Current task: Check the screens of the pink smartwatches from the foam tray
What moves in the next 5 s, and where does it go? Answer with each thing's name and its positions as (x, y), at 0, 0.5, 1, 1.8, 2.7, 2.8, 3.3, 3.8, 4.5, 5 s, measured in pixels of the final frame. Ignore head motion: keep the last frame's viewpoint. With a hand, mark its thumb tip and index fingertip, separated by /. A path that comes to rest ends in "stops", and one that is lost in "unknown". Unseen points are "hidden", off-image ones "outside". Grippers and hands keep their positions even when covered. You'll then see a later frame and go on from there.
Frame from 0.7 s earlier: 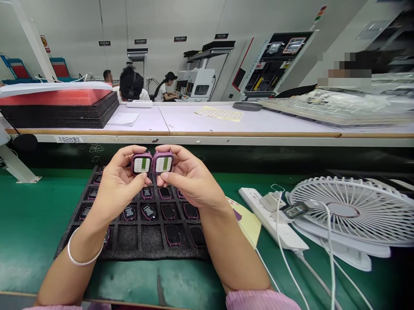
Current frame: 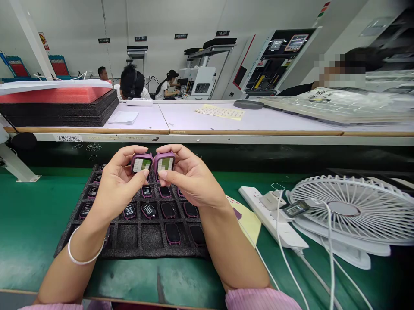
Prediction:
pink smartwatch: (142, 164) (145, 165) (145, 163) (149, 168) (144, 158) (144, 158) (145, 165) (139, 164) (126, 236) (125, 236)
pink smartwatch: (164, 164) (167, 163) (167, 161) (170, 163) (165, 157) (165, 157) (167, 165) (160, 163) (159, 217) (147, 242)
left hand: (153, 170)/(147, 152) (154, 167)/(148, 154) (153, 167)/(149, 150) (153, 165)/(151, 157) (148, 166)/(145, 141) (148, 168)/(145, 141) (144, 161)/(148, 151) (151, 179)/(142, 149) (127, 242)/(131, 226) (148, 236)/(151, 224)
right hand: (157, 172)/(158, 153) (161, 161)/(160, 153) (158, 169)/(161, 150) (165, 156)/(164, 154) (162, 168)/(158, 141) (162, 170)/(158, 141) (161, 162)/(159, 154) (166, 165)/(155, 149) (165, 225)/(155, 199) (157, 240)/(150, 221)

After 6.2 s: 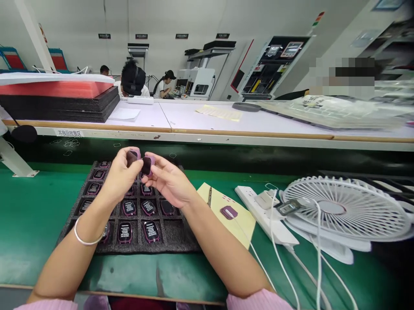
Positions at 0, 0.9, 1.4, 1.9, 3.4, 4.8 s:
pink smartwatch: hidden (134, 162) (136, 163) (133, 164) (134, 162) (144, 164)
pink smartwatch: (146, 165) (153, 164) (156, 164) (157, 165) (158, 162) (166, 160)
right hand: (149, 166)/(146, 155) (162, 167)/(153, 154) (164, 166)/(154, 154) (165, 165)/(154, 154) (164, 162)/(152, 150) (162, 167)/(158, 153)

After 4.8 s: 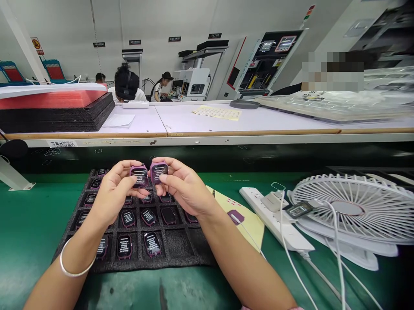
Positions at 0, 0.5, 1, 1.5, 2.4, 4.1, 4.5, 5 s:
pink smartwatch: (138, 176) (139, 176) (139, 177) (140, 176) (141, 181) (120, 216) (137, 191) (136, 178)
pink smartwatch: (159, 173) (159, 173) (159, 174) (160, 175) (161, 179) hidden (170, 186) (164, 180)
left hand: (140, 176)/(140, 166) (143, 181)/(140, 166) (144, 178)/(140, 167) (144, 179)/(141, 163) (140, 178)/(143, 168) (138, 245)/(138, 181) (153, 205)/(145, 169) (147, 188)/(139, 159)

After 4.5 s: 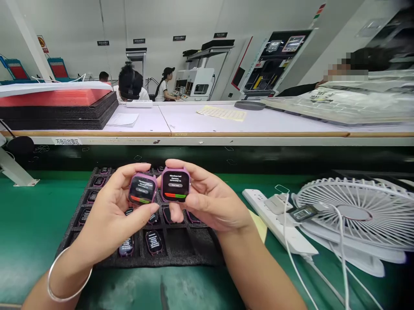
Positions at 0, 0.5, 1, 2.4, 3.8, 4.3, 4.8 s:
pink smartwatch: (142, 189) (141, 176) (146, 179) (145, 178) (146, 176) (149, 179) (149, 178)
pink smartwatch: (175, 184) (169, 179) (171, 181) (173, 180) (168, 176) stops
left hand: (157, 203)/(150, 167) (152, 186)/(144, 157) (146, 180)/(148, 160) (131, 166)/(146, 159) (150, 188)/(147, 162) (151, 183)/(151, 166) (148, 184)/(151, 164)
right hand: (187, 198)/(166, 163) (175, 178)/(162, 164) (176, 165)/(162, 167) (180, 165)/(164, 165) (164, 188)/(161, 163) (161, 183)/(163, 165) (163, 184)/(163, 164)

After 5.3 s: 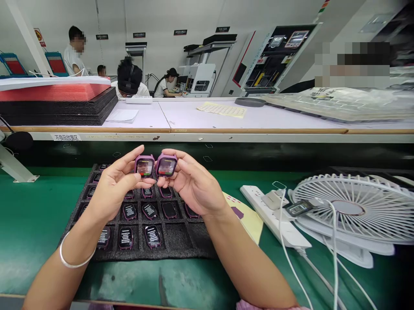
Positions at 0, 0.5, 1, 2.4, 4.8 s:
pink smartwatch: (145, 166) (142, 165) (141, 167) (142, 171) (130, 163)
pink smartwatch: (166, 165) (164, 165) (164, 167) (164, 171) (193, 186)
left hand: (145, 173)/(144, 147) (151, 176)/(141, 149) (153, 177)/(141, 154) (150, 177)/(143, 160) (141, 176)/(131, 149)
right hand: (174, 160)/(163, 153) (163, 178)/(161, 153) (165, 179)/(160, 154) (162, 174)/(157, 160) (201, 200)/(168, 166)

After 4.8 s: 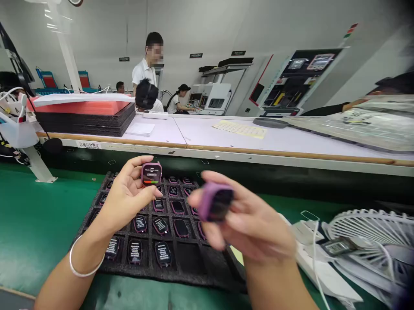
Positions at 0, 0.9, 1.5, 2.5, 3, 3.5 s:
pink smartwatch: (135, 251) (135, 251) (135, 251) outside hidden hidden
pink smartwatch: (163, 254) (163, 254) hidden outside hidden hidden
pink smartwatch: (151, 173) (183, 223) (191, 255) outside hidden hidden
pink smartwatch: (216, 203) (211, 227) (222, 259) hidden hidden hidden
black foam tray: (152, 224) (152, 224) (152, 224) outside (44, 231) (81, 197)
yellow paper with purple patch: (237, 255) (237, 255) (237, 255) (237, 255) (137, 275) (235, 240)
blue pen: hidden (242, 221) (242, 221) (242, 221) (148, 246) (229, 222)
left hand: (161, 187)/(152, 160) (188, 239)/(185, 215) (189, 270)/(188, 236) unknown
right hand: (227, 218)/(189, 180) (212, 245)/(201, 211) (224, 261)/(212, 231) (98, 241)/(92, 234) (138, 301)/(127, 264) (235, 251)/(227, 234)

